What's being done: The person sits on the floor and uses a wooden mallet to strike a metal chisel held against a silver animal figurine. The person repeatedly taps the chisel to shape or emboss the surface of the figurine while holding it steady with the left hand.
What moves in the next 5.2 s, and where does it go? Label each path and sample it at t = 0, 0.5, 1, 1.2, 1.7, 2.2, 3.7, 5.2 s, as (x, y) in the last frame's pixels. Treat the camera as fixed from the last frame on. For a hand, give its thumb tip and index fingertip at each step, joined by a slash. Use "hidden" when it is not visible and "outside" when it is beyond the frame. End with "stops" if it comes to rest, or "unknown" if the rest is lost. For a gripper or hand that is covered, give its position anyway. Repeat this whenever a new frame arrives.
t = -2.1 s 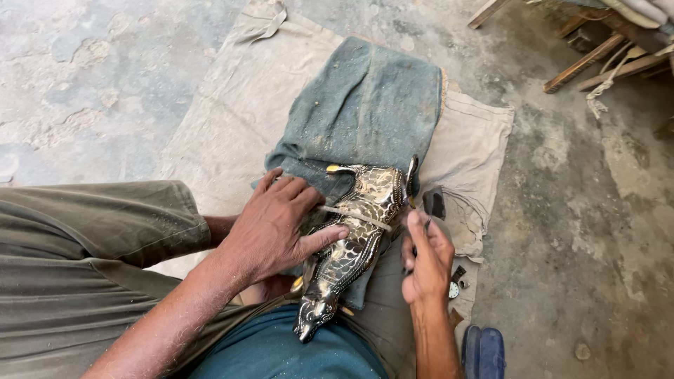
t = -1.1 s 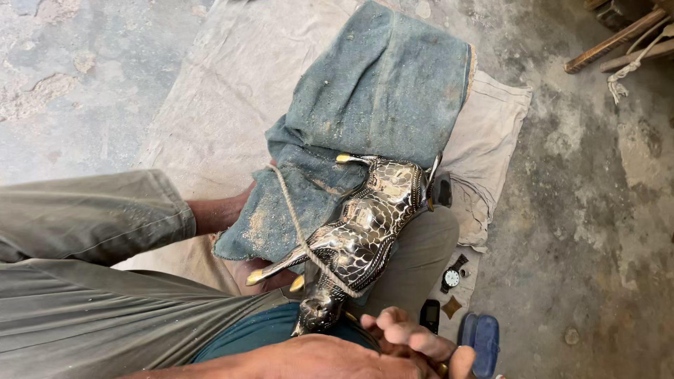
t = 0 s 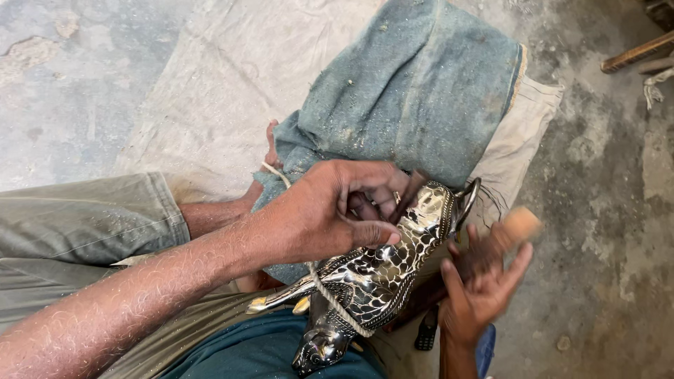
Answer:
wooden mallet stick: (487, 251) (612, 280) (507, 124) (467, 138) (484, 123) (482, 142) (533, 121) (608, 321)
dark metal chisel: (406, 197) (407, 209) (384, 196) (385, 196) (390, 197) (393, 200) (406, 206) (457, 241)
left hand: (397, 238)/(405, 211) (408, 244)/(426, 191) (396, 234)/(384, 190) (394, 234)/(385, 189) (397, 238)/(389, 187) (399, 240)/(396, 181) (403, 246)/(406, 191) (430, 275)/(471, 223)
right hand: (450, 271)/(515, 255) (545, 309)/(580, 279) (557, 189)/(558, 163) (562, 174)/(534, 147) (556, 168)/(526, 144) (549, 177)/(525, 165) (555, 205)/(548, 168) (563, 320)/(591, 277)

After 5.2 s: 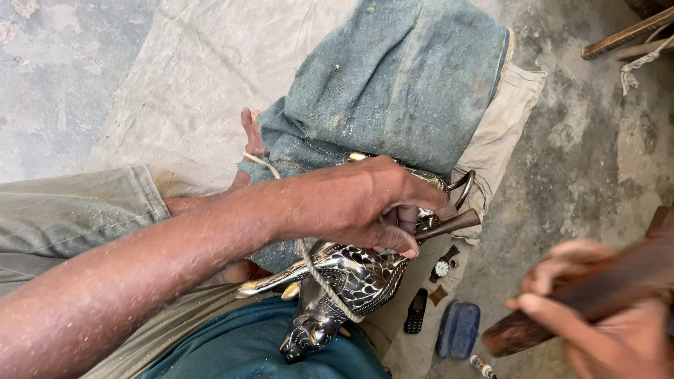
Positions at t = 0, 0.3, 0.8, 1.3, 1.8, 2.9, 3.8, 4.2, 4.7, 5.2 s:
wooden mallet stick: (584, 298) (618, 315) (653, 344) (589, 320) (578, 276) (620, 284) (645, 317) (622, 290) (614, 261) (505, 142)
dark metal chisel: (444, 226) (451, 242) (464, 267) (458, 244) (458, 243) (465, 250) (470, 258) (471, 227) (404, 194) (393, 189)
left hand: (418, 260)/(458, 209) (415, 266)/(463, 234) (416, 283)/(480, 267) (421, 267)/(462, 240) (424, 271)/(460, 249) (425, 269)/(479, 236) (428, 276)/(489, 251) (448, 258)/(494, 218) (404, 231)/(388, 204) (393, 221)/(392, 175)
right hand: (544, 299)/(570, 257) (539, 311)/(564, 294) (550, 329)/(563, 327) (519, 326)/(549, 301) (535, 327)/(550, 305) (544, 320)/(563, 312) (567, 331)/(585, 325) (539, 323)/(560, 317) (555, 271)/(583, 248) (562, 207)/(554, 166)

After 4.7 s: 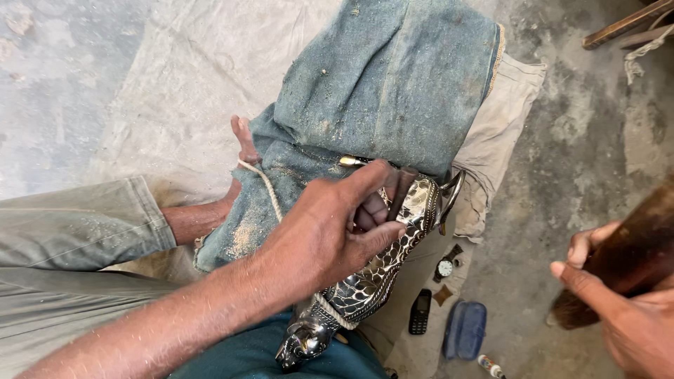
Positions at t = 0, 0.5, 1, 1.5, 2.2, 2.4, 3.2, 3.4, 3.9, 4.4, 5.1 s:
wooden mallet stick: (621, 258) (504, 139) (524, 123) (501, 198) (535, 187) (531, 200) (535, 247) (577, 227) (563, 243) (604, 239) (525, 215)
dark metal chisel: (399, 197) (388, 192) (395, 196) (404, 203) (416, 209) (418, 212) (430, 222) (435, 224) (439, 232) (440, 205) (429, 199)
left hand: (401, 234)/(383, 208) (389, 225)/(386, 178) (393, 233)/(398, 181) (400, 239)/(408, 187) (404, 246)/(421, 190) (408, 245)/(432, 190) (414, 253)/(446, 200) (411, 253)/(443, 204) (420, 263)/(460, 213) (426, 241)/(451, 186) (414, 233)/(432, 178)
right hand: (560, 269)/(588, 245) (565, 204)/(555, 162) (534, 216)/(536, 197) (565, 251)/(542, 221) (576, 268)/(556, 241) (545, 261)/(555, 261) (555, 294)/(568, 277) (552, 294)/(568, 285) (552, 295)/(569, 295) (544, 292)/(567, 271) (537, 268)/(549, 226)

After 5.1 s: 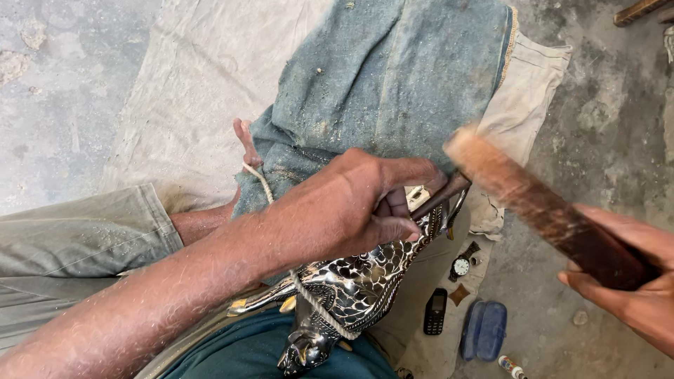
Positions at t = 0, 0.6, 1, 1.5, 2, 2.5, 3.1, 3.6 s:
wooden mallet stick: (548, 211) (624, 149) (514, 144) (604, 124) (578, 122) (527, 114) (570, 106) (660, 288)
dark metal chisel: (438, 198) (425, 184) (421, 183) (423, 179) (422, 180) (420, 181) (426, 184) (432, 194)
left hand: (422, 234)/(441, 176) (412, 225)/(426, 168) (409, 225)/(421, 165) (411, 222)/(423, 169) (409, 223)/(421, 159) (408, 225)/(421, 160) (412, 224)/(428, 165) (417, 231)/(442, 172)
right hand: (562, 267)/(575, 221) (545, 223)/(573, 175) (531, 231)/(538, 196) (528, 215)/(547, 182) (526, 202)/(536, 173) (533, 216)/(551, 188) (546, 205)/(567, 181) (624, 251)/(651, 226)

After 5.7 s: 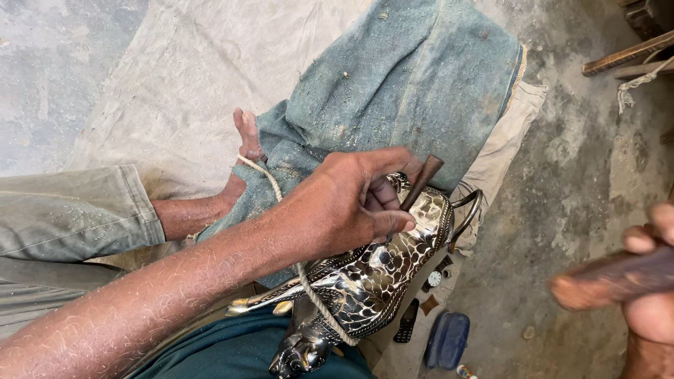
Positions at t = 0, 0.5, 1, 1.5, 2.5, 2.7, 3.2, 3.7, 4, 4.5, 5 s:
wooden mallet stick: (616, 279) (571, 127) (580, 141) (540, 191) (554, 230) (636, 206) (558, 231) (584, 229) (631, 302) (565, 160) (644, 118)
dark metal chisel: (418, 185) (416, 184) (418, 186) (427, 192) (441, 203) (445, 205) (449, 208) (448, 211) (435, 194) (406, 189) (403, 177)
left hand: (410, 224)/(414, 180) (403, 222)/(417, 180) (408, 225)/(414, 170) (414, 232)/(430, 164) (422, 240)/(450, 193) (424, 239)/(460, 190) (423, 240)/(462, 196) (420, 239)/(464, 192) (423, 236)/(443, 188) (403, 232)/(403, 189) (406, 218)/(414, 164)
right hand: (667, 240)/outside (543, 223)/(540, 179) (542, 232)/(549, 199) (548, 241)/(548, 203) (571, 281)/(578, 249) (583, 283)/(590, 271) (568, 274)/(583, 247) (570, 283)/(599, 268) (589, 277)/(624, 262) (606, 222)/(600, 202) (594, 195)/(612, 148)

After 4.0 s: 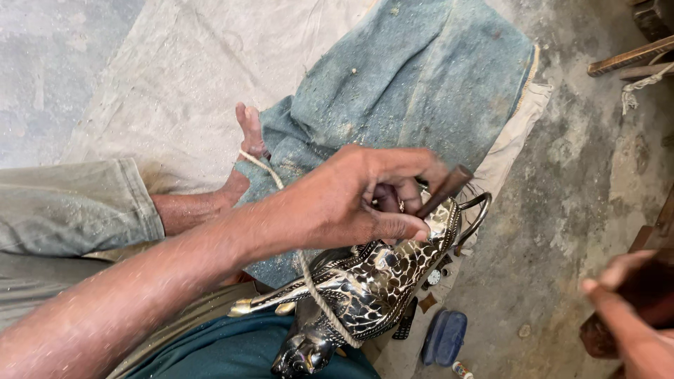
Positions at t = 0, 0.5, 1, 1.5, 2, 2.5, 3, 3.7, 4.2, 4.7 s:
wooden mallet stick: (630, 305) (569, 162) (650, 121) (533, 162) (591, 90) (652, 190) (636, 172) (486, 282) (532, 315) (486, 277)
dark metal chisel: (440, 195) (411, 189) (408, 177) (403, 186) (401, 174) (421, 193) (441, 186) (414, 219) (443, 245) (441, 263)
left hand: (427, 237)/(448, 189) (406, 233)/(407, 189) (411, 219)/(419, 164) (405, 226)/(407, 181) (405, 214)/(409, 160) (408, 231)/(425, 174) (438, 228)/(464, 162) (407, 257)/(423, 207) (412, 270)/(449, 229) (405, 276)/(449, 252)
right hand: (589, 279)/(624, 265) (607, 224)/(602, 204) (596, 198)/(616, 150) (585, 172)/(593, 157) (588, 175)/(603, 149) (599, 222)/(624, 226) (569, 248)/(604, 189) (449, 350)/(458, 286) (474, 318)/(503, 294) (460, 318)/(472, 296)

